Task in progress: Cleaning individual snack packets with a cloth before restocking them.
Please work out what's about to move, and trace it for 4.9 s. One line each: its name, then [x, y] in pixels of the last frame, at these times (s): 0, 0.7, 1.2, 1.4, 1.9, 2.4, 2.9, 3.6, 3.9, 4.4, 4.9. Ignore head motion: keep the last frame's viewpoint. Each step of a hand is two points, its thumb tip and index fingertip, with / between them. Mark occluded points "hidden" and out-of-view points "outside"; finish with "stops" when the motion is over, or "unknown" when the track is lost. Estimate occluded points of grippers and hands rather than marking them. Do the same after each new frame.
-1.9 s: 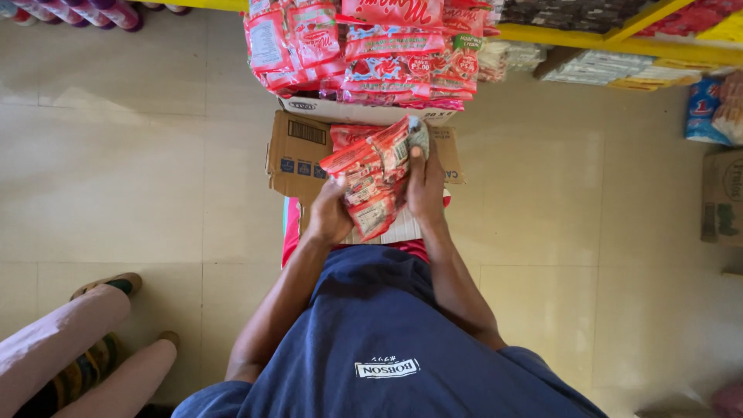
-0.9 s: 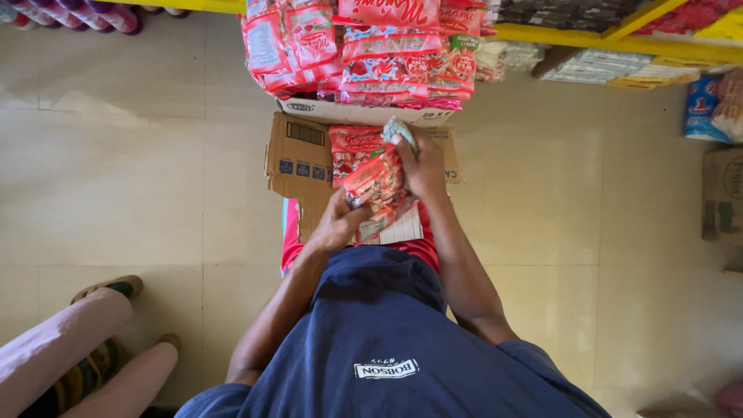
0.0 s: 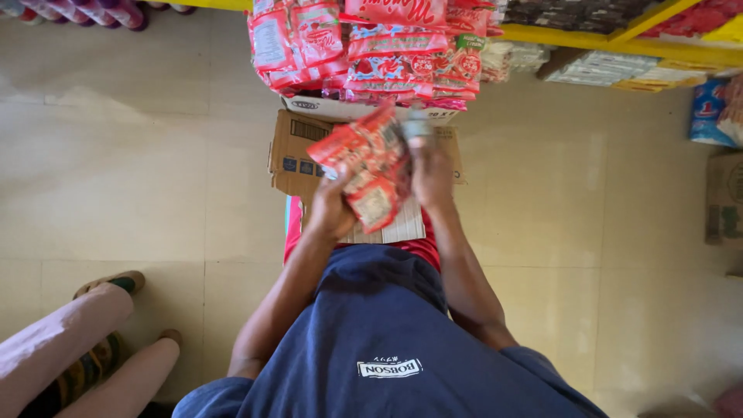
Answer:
red Monami candy packet: [366, 167] [374, 161] [379, 195] [361, 176] [372, 172] [362, 156] [362, 160] [364, 165] [374, 194] [375, 194] [392, 156]
grey-green cleaning cloth: [414, 130] [381, 201] [401, 129] [408, 153] [405, 122] [378, 195] [449, 131] [389, 193] [412, 151] [420, 165] [442, 155]
left hand: [346, 167]/[353, 153] [346, 158]/[361, 152] [349, 171]/[377, 166] [327, 161]/[353, 150] [351, 166]/[367, 152] [313, 150]/[343, 144] [315, 152]/[344, 148] [331, 169]/[357, 165] [353, 181]/[368, 169] [344, 188]/[358, 171] [351, 173]/[379, 176]
right hand: [420, 139]/[417, 128] [364, 231]/[354, 193] [397, 140]/[403, 109] [406, 161]/[405, 152] [406, 136]/[410, 113] [364, 230]/[349, 194] [457, 124]/[452, 118] [359, 226]/[351, 197] [407, 175]/[407, 138] [421, 164]/[416, 172] [403, 172]/[418, 155]

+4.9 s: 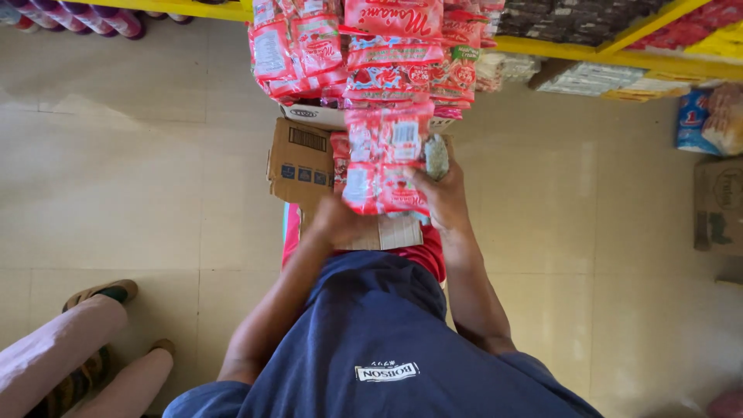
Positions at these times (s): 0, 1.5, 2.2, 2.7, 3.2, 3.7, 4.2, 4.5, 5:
red Monami candy packet: [387, 159] [351, 176] [392, 148] [375, 157] [381, 188] [382, 200] [366, 187] [386, 197] [376, 191]
grey-green cleaning cloth: [435, 158] [384, 168] [429, 149] [382, 189] [384, 173] [389, 174] [425, 176] [394, 156] [389, 153]
left hand: [346, 177]/[374, 179] [439, 263]/[451, 259] [406, 250]/[415, 235] [353, 160]/[358, 157] [367, 207]/[370, 172] [363, 215]/[369, 179] [350, 211]/[356, 167] [366, 217]/[371, 180] [361, 216]/[368, 173]
right hand: [398, 175]/[412, 158] [357, 194]/[368, 165] [392, 170]/[408, 139] [376, 201]/[379, 166] [385, 188]/[362, 159] [389, 215]/[364, 174] [437, 173]/[433, 137] [403, 174]/[397, 143] [395, 180]/[386, 145]

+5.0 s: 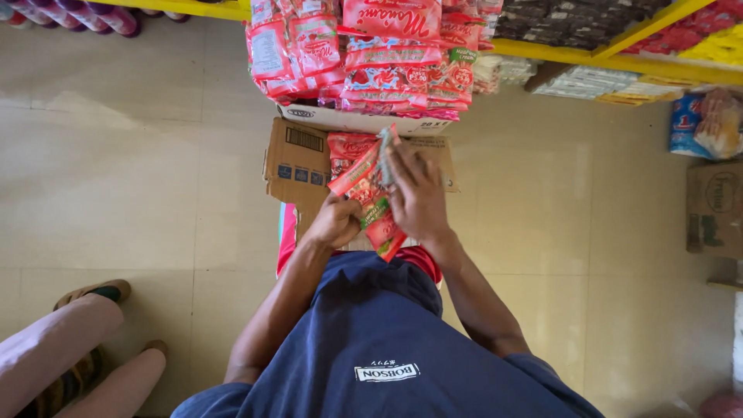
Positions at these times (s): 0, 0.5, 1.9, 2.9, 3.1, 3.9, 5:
red Monami candy packet: [374, 195] [377, 181] [363, 183] [380, 188] [375, 182] [370, 178] [351, 166]
grey-green cleaning cloth: [388, 158] [371, 193] [419, 169] [397, 188] [393, 173] [385, 178] [368, 158]
left hand: [358, 219]/[366, 177] [360, 216]/[368, 177] [348, 213]/[353, 173] [386, 196]/[379, 178] [381, 193]/[371, 180] [372, 194]/[366, 174] [348, 165]/[339, 156]
right hand: [394, 184]/[385, 150] [386, 192]/[372, 158] [440, 161]/[432, 130] [397, 165]/[411, 141] [389, 177]/[408, 162] [386, 184]/[387, 171] [381, 198]/[382, 181]

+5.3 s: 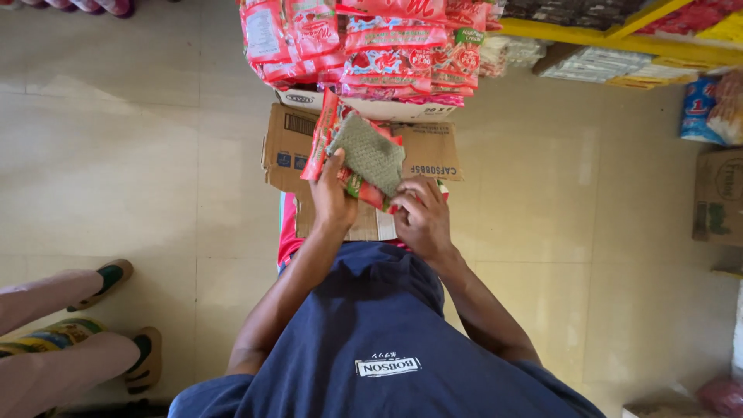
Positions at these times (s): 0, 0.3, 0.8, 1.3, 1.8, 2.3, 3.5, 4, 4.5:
red Monami candy packet: [356, 160] [384, 160] [363, 181] [377, 173] [381, 185] [356, 172] [368, 189] [359, 163] [383, 182]
grey-green cleaning cloth: [370, 152] [381, 174] [407, 179] [364, 185] [362, 191] [405, 179] [381, 155] [412, 191] [454, 159]
left hand: [337, 156]/[331, 146] [354, 171]/[358, 158] [324, 172]/[349, 167] [360, 202]/[367, 181] [360, 220]/[372, 194] [333, 203]/[344, 159] [348, 215]/[361, 178] [332, 198]/[346, 156] [362, 186]/[367, 176]
right hand: [401, 197]/[389, 197] [367, 198]/[366, 155] [403, 151]/[396, 139] [372, 187]/[359, 152] [367, 206]/[346, 173] [407, 158]/[393, 149] [376, 173]/[371, 125] [410, 158]/[396, 150] [437, 152]/[443, 142]

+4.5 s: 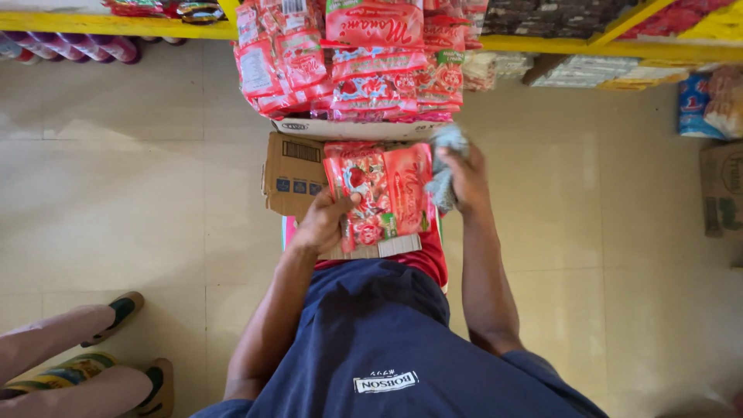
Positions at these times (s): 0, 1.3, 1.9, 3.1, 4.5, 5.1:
red Monami candy packet: [378, 194] [377, 203] [380, 178] [376, 185] [373, 178] [372, 187]
grey-green cleaning cloth: [446, 166] [416, 166] [384, 187] [419, 168] [408, 191] [399, 208]
left hand: [358, 199]/[363, 189] [363, 218]/[371, 202] [373, 198]/[379, 181] [375, 200]/[370, 174] [371, 201]/[367, 175] [364, 209]/[366, 184]
right hand: [429, 160]/[434, 150] [413, 140]/[402, 143] [374, 183]/[381, 140] [411, 167]/[425, 131] [428, 165]/[405, 145] [387, 157]/[393, 116]

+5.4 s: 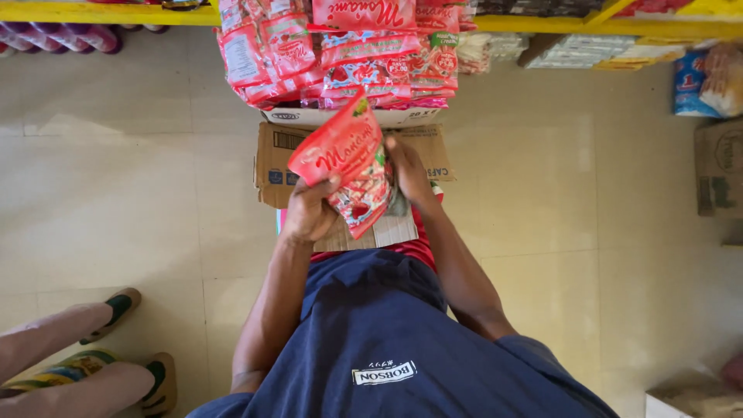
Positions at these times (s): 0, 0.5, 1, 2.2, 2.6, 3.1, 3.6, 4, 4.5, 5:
red Monami candy packet: [347, 166] [378, 204] [366, 178] [363, 186] [376, 183] [367, 194] [366, 203] [372, 183] [362, 203] [359, 185]
grey-green cleaning cloth: [397, 192] [435, 171] [397, 175] [436, 146] [416, 146] [376, 160] [391, 145] [355, 185] [359, 178] [388, 161]
left hand: [339, 184]/[340, 159] [318, 211]/[358, 175] [355, 188]/[360, 177] [349, 203]/[349, 182] [366, 207]/[367, 184] [347, 220]/[351, 196] [343, 223]/[352, 200] [348, 217]/[359, 196] [347, 222]/[358, 227] [347, 221]/[350, 207]
right hand: [388, 140]/[374, 148] [415, 175]/[413, 138] [392, 171]/[402, 116] [434, 141]/[439, 126] [420, 159]/[429, 162] [375, 185]/[372, 156] [389, 163]/[377, 148] [358, 211]/[351, 173] [357, 201]/[341, 176] [397, 164]/[402, 138]

